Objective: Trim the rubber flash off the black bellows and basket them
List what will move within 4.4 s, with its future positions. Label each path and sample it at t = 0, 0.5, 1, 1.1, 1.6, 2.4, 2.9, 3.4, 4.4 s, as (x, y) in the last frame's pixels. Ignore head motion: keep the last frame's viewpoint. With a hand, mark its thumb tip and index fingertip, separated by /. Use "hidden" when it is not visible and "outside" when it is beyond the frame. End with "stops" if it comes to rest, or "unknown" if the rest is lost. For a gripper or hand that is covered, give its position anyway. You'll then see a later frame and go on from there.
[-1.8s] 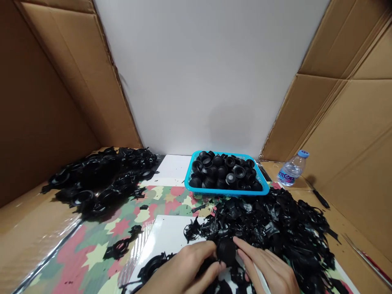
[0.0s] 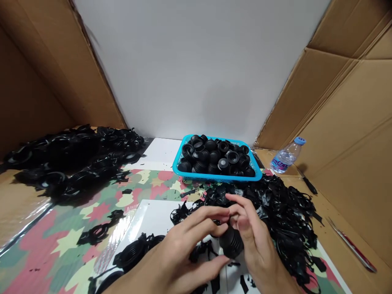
white trimming blade: (224, 279) (224, 279) (224, 279) (224, 279) (224, 279) (271, 266) (257, 266) (259, 269) (263, 273)
black rubber bellows: (232, 242) (215, 238) (221, 251) (223, 250) (212, 244) (212, 236) (214, 237) (214, 231) (218, 245)
left hand: (224, 253)/(234, 235) (221, 247)/(212, 244) (229, 255)/(209, 259) (230, 259)/(209, 262) (220, 252)/(209, 250) (219, 241)/(216, 231) (215, 242)/(219, 229) (217, 239)/(216, 239) (218, 246)/(223, 243)
right hand: (240, 216)/(225, 201) (223, 242)/(218, 230) (267, 202)/(262, 209) (265, 199)/(261, 203) (237, 248)/(218, 253) (250, 246)/(238, 238) (233, 247)/(226, 238) (239, 228)/(231, 214) (235, 255)/(227, 239)

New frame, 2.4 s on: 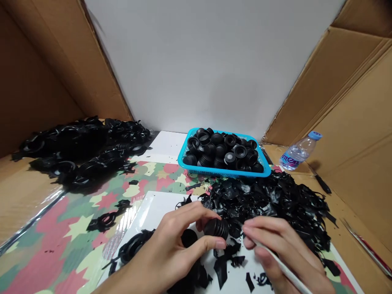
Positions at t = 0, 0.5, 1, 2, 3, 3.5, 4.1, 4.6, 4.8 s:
white trimming blade: (282, 266) (264, 264) (266, 267) (271, 272) (274, 272) (266, 267) (274, 268) (261, 263) (264, 260)
black rubber bellows: (216, 229) (219, 230) (218, 224) (222, 239) (222, 239) (222, 236) (224, 234) stops
left hand: (223, 234)/(221, 225) (219, 236)/(223, 223) (221, 232)/(221, 233) (222, 240)/(228, 237) (227, 241)/(228, 239) (226, 237)/(228, 237) stops
right hand: (257, 243)/(244, 233) (238, 242)/(231, 232) (244, 223)/(236, 208) (240, 250)/(232, 234) (246, 248)/(240, 222) (242, 243)/(231, 235) (243, 244)/(236, 228) (244, 241)/(230, 231) (244, 237)/(233, 231)

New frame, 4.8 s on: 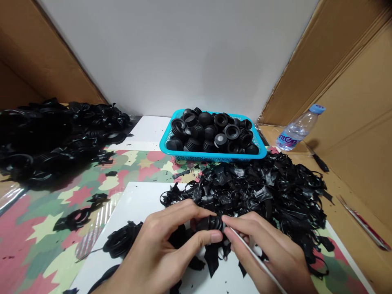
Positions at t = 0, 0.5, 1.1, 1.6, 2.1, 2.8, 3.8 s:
white trimming blade: (255, 257) (264, 264) (266, 263) (263, 260) (281, 259) (261, 272) (248, 263)
right hand: (232, 230)/(220, 224) (235, 237)/(225, 226) (234, 233)/(222, 221) (236, 231)/(224, 227) (244, 226)/(233, 221) (231, 245)/(229, 250) (233, 236)/(218, 236)

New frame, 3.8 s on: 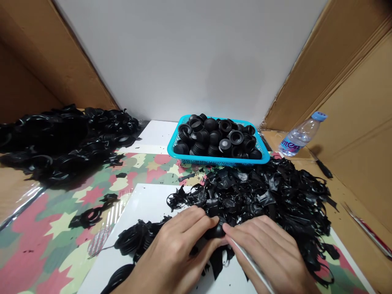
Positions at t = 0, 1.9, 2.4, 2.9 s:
white trimming blade: (252, 263) hidden (265, 262) (253, 280)
cluster of untrimmed black bellows: (136, 240) hidden (138, 268) (133, 263)
left hand: (216, 231)/(225, 229) (228, 112)/(226, 102) (181, 241)/(175, 229) (175, 227)/(176, 222)

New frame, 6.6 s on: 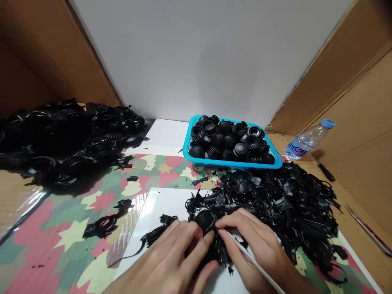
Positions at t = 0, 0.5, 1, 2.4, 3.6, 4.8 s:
white trimming blade: (257, 265) (248, 266) (244, 283) (267, 262) (252, 270) (252, 280)
cluster of untrimmed black bellows: hidden (194, 247) (190, 256) (183, 260) (193, 257) (194, 257)
black rubber bellows: hidden hidden hidden (202, 266) (209, 259) (209, 257)
right hand: (228, 229)/(216, 232) (229, 237)/(216, 241) (216, 264)/(208, 239) outside/(242, 223) (234, 251)/(215, 251) (230, 258)/(216, 263)

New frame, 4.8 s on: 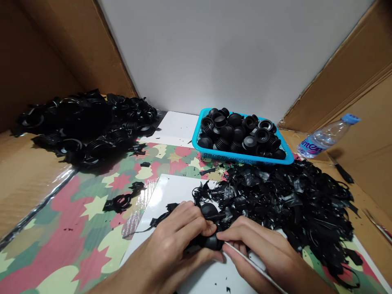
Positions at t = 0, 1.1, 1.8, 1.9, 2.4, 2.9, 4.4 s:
white trimming blade: (252, 265) (253, 276) (255, 274) (258, 272) (259, 268) (252, 270) (262, 252)
cluster of untrimmed black bellows: (197, 237) (198, 241) (188, 223) (188, 222) (184, 219) (185, 218) (207, 225)
black rubber bellows: (212, 239) (215, 244) (226, 237) (226, 233) (232, 229) (225, 230) (236, 215)
left hand: (217, 247)/(216, 241) (233, 280)/(217, 231) (207, 241)/(212, 250) (205, 241)/(212, 256) (200, 247)/(214, 257) (212, 238)/(206, 254) (230, 230)/(240, 205)
right hand: (232, 242)/(218, 245) (229, 257)/(219, 222) (240, 234)/(221, 233) (245, 232)/(224, 231) (258, 230)/(227, 221) (250, 227)/(222, 221) (249, 208)/(247, 211)

